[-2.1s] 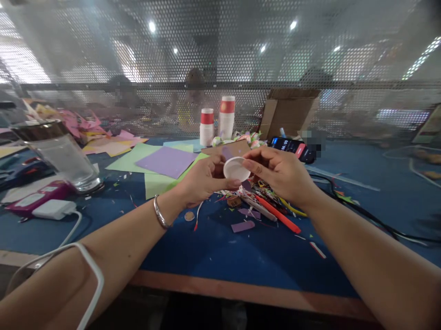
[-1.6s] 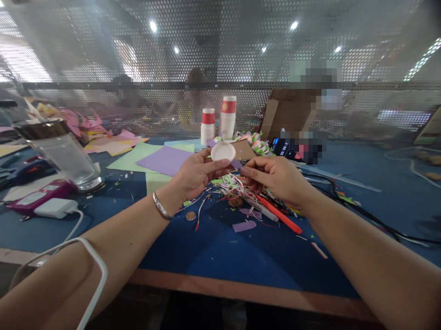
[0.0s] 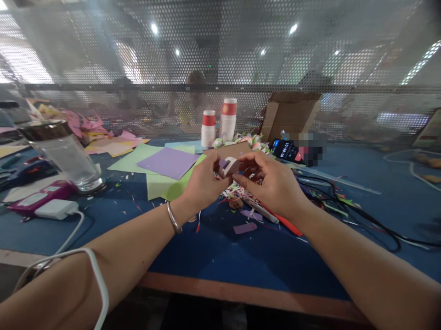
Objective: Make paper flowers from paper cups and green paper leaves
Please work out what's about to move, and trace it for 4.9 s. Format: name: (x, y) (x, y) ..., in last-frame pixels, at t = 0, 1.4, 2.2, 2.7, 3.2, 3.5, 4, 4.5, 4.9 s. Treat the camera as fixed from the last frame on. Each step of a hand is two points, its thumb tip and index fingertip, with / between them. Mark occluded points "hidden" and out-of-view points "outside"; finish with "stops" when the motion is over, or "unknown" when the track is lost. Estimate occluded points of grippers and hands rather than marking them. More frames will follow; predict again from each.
white paper cup base with purple strip: (229, 166) (240, 167) (232, 164) (231, 166) (225, 157) (228, 160) (231, 164) (225, 156) (229, 162)
left hand: (233, 179)/(223, 170) (242, 176)/(230, 171) (246, 173)/(233, 173) (242, 171)/(229, 176) (223, 155)/(221, 156) (223, 157)/(226, 157) (230, 167)/(225, 165) (227, 162)/(219, 157) (232, 166)/(226, 161)
right hand: (232, 177)/(236, 163) (235, 175)/(237, 163) (233, 183)/(233, 159) (234, 185)/(232, 165) (234, 174)/(233, 173) (233, 175)/(241, 181) stops

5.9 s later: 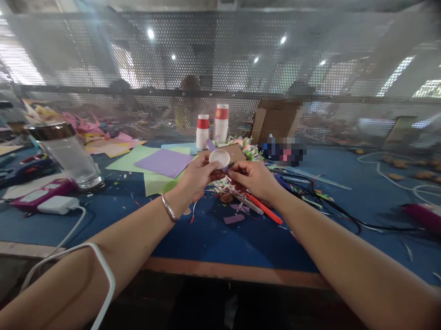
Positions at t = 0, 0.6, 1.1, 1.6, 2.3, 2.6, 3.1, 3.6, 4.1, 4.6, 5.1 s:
white paper cup base with purple strip: (220, 159) (218, 160) (216, 158) (221, 162) (230, 155) (227, 158) (231, 159) (236, 166) (234, 163) (232, 160) (230, 156)
left hand: (220, 163)/(220, 157) (219, 161)/(215, 158) (218, 164)/(214, 157) (224, 166)/(220, 158) (233, 158)/(224, 149) (231, 163)/(222, 153) (231, 166)/(226, 154) (235, 171)/(234, 165) (234, 165)/(236, 156) (230, 160)/(230, 156) (229, 159)/(224, 148)
right hand: (225, 175)/(231, 180) (228, 174)/(233, 180) (227, 177)/(232, 181) (228, 175)/(233, 180) (235, 170)/(238, 174) (237, 164)/(241, 169) (238, 162)/(241, 166) (241, 157)/(243, 162) (241, 157)/(245, 163) (240, 161)/(242, 165) (239, 162)/(239, 164)

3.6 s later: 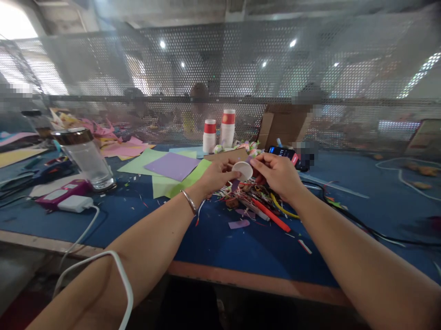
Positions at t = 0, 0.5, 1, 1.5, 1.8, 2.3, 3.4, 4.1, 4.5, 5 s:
white paper cup base with purple strip: (242, 171) (240, 167) (238, 164) (236, 160) (235, 169) (230, 194) (221, 220) stops
left hand: (241, 175)/(240, 169) (240, 170)/(242, 160) (236, 164)/(236, 160) (235, 163)/(230, 152) (233, 171)/(230, 165) (231, 186)/(234, 184) (227, 189)/(222, 192) (209, 178)/(212, 177) (192, 182)/(199, 182) (195, 182)/(190, 178)
right hand: (247, 161)/(249, 166) (247, 161)/(251, 167) (245, 165)/(248, 169) (244, 167)/(245, 168) (240, 167)/(244, 171) (237, 172)/(241, 176) (240, 185)/(247, 190) (241, 183)/(248, 188) (243, 181)/(248, 186) (246, 179)/(249, 184)

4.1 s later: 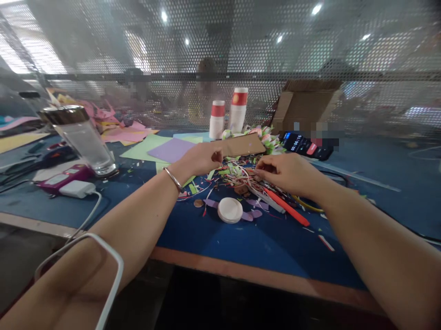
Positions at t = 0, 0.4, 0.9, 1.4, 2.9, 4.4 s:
bright green paper strip: (196, 176) (196, 176) (196, 167) (200, 162) (238, 242) (238, 230)
left hand: (217, 165)/(219, 164) (198, 170)/(205, 169) (200, 169)/(195, 165) (202, 153)/(203, 152) (248, 264)/(256, 255) (196, 227)/(184, 239)
right hand: (253, 171)/(260, 177) (256, 169)/(261, 174) (259, 167)/(262, 173) (259, 165)/(262, 170) (307, 255)/(284, 249) (293, 248)/(292, 253)

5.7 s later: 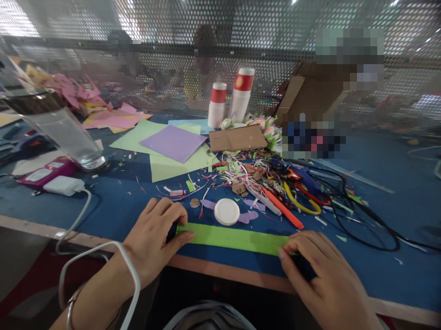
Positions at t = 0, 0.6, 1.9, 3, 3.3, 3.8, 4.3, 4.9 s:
left hand: (189, 228)/(182, 229) (186, 227)/(198, 228) (213, 269)/(218, 266) (212, 268)/(228, 248) (208, 269)/(227, 247) (212, 277)/(235, 248) (219, 272)/(235, 247) (220, 270)/(241, 245)
right hand: (284, 248)/(287, 258) (294, 251)/(288, 241) (269, 275)/(249, 256) (299, 253)/(295, 243) (296, 249)/(297, 253) (292, 248)/(293, 253) (294, 254)/(285, 246) (285, 270)/(251, 252)

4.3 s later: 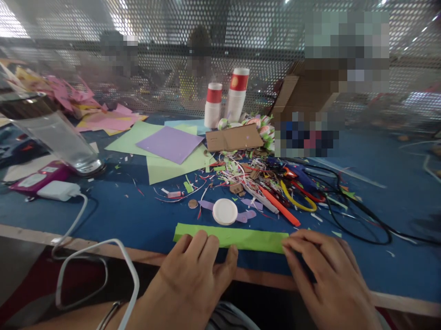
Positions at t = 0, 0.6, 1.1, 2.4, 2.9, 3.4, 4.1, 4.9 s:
bright green paper strip: (232, 238) (232, 238) (232, 238) (232, 238) (233, 238) (242, 124) (204, 97) (208, 132)
left hand: (218, 272)/(234, 247) (219, 270)/(239, 244) (216, 265)/(245, 245) unknown
right hand: (292, 251)/(283, 244) (283, 268)/(249, 251) (300, 269)/(267, 251) (307, 273)/(287, 253) (308, 267)/(290, 255) (316, 248)/(303, 239) (270, 187)/(269, 193) (258, 168)/(268, 180)

